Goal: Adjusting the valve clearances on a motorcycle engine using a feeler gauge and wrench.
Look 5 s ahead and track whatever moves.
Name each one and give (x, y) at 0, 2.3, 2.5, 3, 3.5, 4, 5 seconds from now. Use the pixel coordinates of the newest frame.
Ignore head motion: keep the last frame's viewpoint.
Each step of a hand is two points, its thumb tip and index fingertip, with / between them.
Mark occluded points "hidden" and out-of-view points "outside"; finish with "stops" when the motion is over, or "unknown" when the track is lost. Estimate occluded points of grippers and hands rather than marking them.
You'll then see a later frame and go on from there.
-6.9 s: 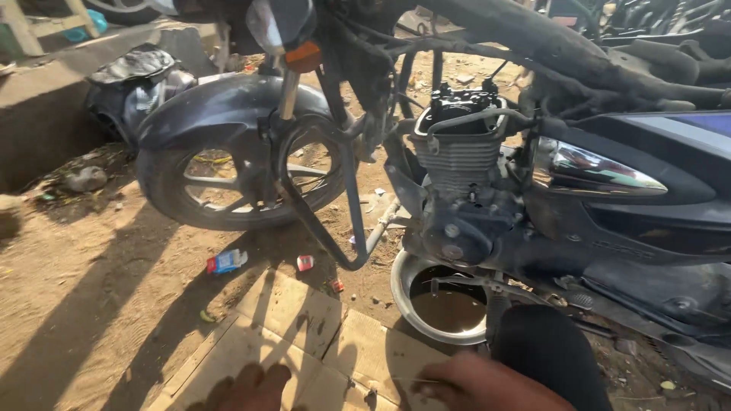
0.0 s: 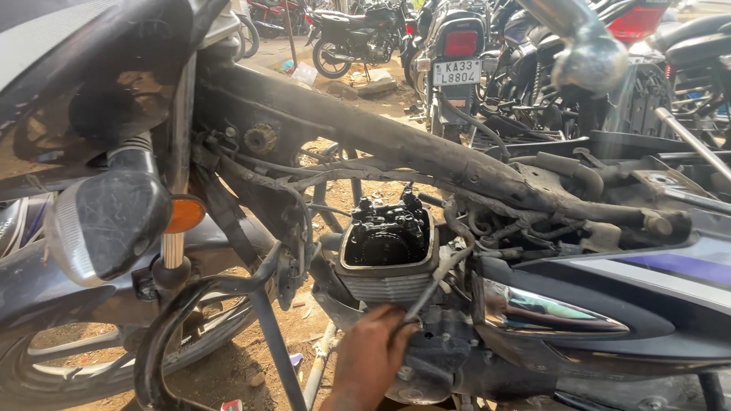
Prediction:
yellow hacksaw blade scraper: hidden hidden hidden hidden (511, 260) (466, 208) (454, 212)
grey rubber hose: (440, 276) (443, 270) (444, 271) (439, 276) (457, 269) (458, 279) (453, 278)
left hand: (411, 326)/(407, 322) (424, 321)/(409, 315) (424, 321)/(408, 314) (419, 317)/(403, 313) (429, 323)/(419, 324) (444, 319)/(433, 320) (441, 315)/(426, 334)

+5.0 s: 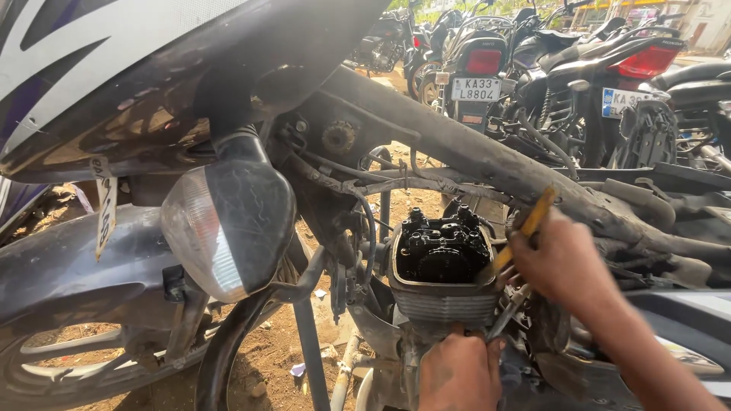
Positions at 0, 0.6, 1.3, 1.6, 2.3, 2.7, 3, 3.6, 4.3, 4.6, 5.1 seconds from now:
yellow hacksaw blade scraper: (520, 236) (531, 233) (534, 233) (526, 240) (540, 233) (535, 235) (536, 233) (501, 247) (511, 229) (523, 243) (509, 246)
grey rubber hose: (512, 306) (512, 303) (507, 303) (514, 310) (513, 310) (510, 308) (512, 306) (510, 316) (507, 295) (503, 289) (496, 288)
left hand: (500, 346)/(477, 364) (499, 344)/(479, 362) (497, 344)/(476, 358) (501, 348)/(479, 362) (503, 345)/(482, 361) (503, 346)/(481, 358) (503, 347)/(481, 361) (506, 351)/(483, 362) (480, 325)/(458, 346) (475, 325)/(453, 338) (482, 335)/(457, 339)
right hand: (514, 234)/(525, 232) (527, 232)/(529, 235) (521, 237)/(539, 240) (521, 238)/(539, 238) (530, 236)/(551, 235) (527, 236)/(541, 234) (523, 238)/(547, 238) (498, 247)/(512, 241) (520, 224)/(507, 222) (520, 255)/(509, 249) (517, 252)/(503, 253)

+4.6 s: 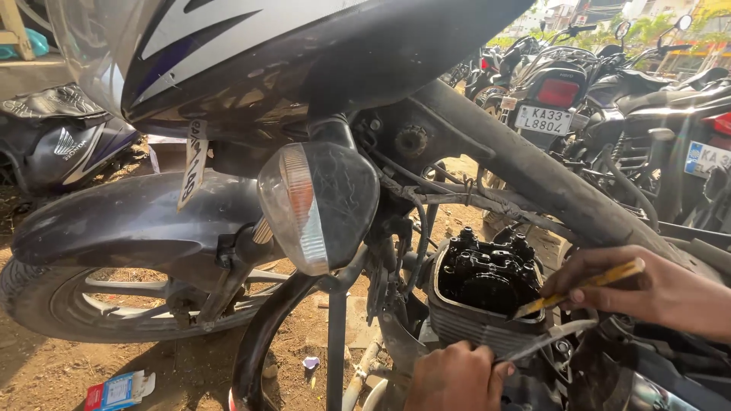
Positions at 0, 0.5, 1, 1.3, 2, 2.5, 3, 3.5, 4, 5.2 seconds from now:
yellow hacksaw blade scraper: (578, 290) (558, 288) (568, 292) (561, 299) (557, 288) (551, 294) (558, 295) (560, 266) (560, 263) (541, 294)
grey rubber hose: (551, 336) (540, 332) (547, 336) (541, 340) (541, 331) (538, 337) (539, 335) (519, 314) (519, 314) (536, 333)
left hand: (509, 366)/(480, 374) (514, 378)/(482, 375) (521, 377)/(491, 372) (521, 381)/(491, 374) (523, 377)/(493, 369) (521, 374)/(492, 370) (520, 372)/(490, 377) (466, 305)/(450, 310) (454, 304)/(448, 304) (490, 368)/(483, 363)
right hand: (574, 302)/(560, 293) (567, 298)/(549, 295) (570, 302)/(555, 300) (567, 310)/(550, 305) (566, 301)/(545, 295) (560, 303)/(540, 297) (552, 304)/(535, 300) (550, 262)/(539, 264) (555, 256)/(541, 261) (546, 305)/(529, 300)

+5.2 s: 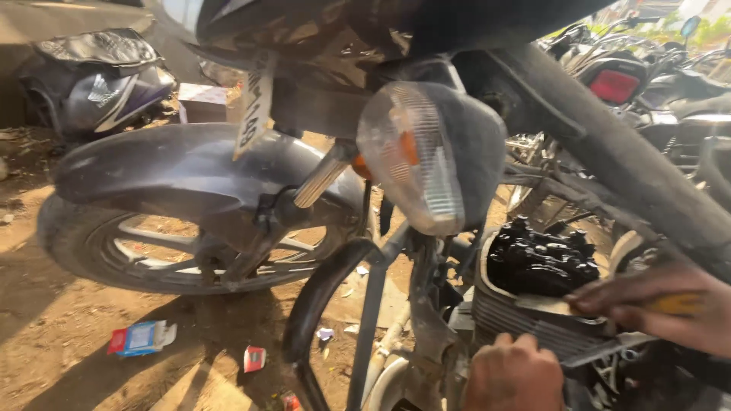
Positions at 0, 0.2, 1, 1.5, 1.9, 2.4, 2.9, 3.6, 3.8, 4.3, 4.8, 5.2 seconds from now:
yellow hacksaw blade scraper: (612, 305) (598, 295) (623, 291) (639, 304) (626, 294) (588, 280) (587, 306) (609, 302) (617, 312) (615, 304) (597, 296) (585, 287)
grey rubber hose: (608, 348) (607, 346) (619, 341) (627, 343) (627, 339) (625, 345) (631, 346) (636, 349) (642, 349) (638, 347) (634, 346) (631, 344)
left hand: (547, 377)/(536, 370) (553, 376)/(539, 370) (551, 369)/(539, 369) (555, 374)/(541, 375) (559, 379)/(546, 379) (562, 387)/(549, 383) (565, 386)/(552, 384) (569, 379)/(552, 388) (556, 399)/outside unknown
right hand: (617, 318)/(595, 309) (610, 311)/(588, 306) (612, 293)/(592, 293) (629, 308)/(597, 304) (622, 293)/(598, 291) (586, 281)/(570, 284) (565, 317)/(534, 293) (587, 319)/(551, 292) (598, 320)/(564, 300) (604, 315)/(572, 297) (588, 310)/(563, 304) (569, 311)/(543, 303)

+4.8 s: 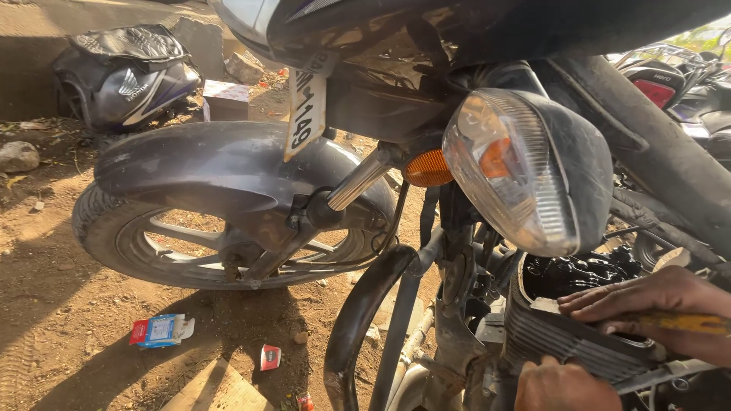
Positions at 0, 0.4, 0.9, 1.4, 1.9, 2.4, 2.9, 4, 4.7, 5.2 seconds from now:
yellow hacksaw blade scraper: (634, 316) (624, 307) (614, 316) (608, 318) (590, 294) (583, 289) (573, 300) hidden outside outside
grey rubber hose: (671, 369) (668, 367) (667, 392) hidden hidden hidden hidden (681, 364) stops
right hand: (623, 330)/(597, 322) (605, 330)/(577, 320) (588, 325)/(559, 307) (573, 321)/(549, 299) (562, 307)/(549, 288) (547, 291)/(537, 278) (541, 294)/(528, 277) outside/(708, 379) outside outside

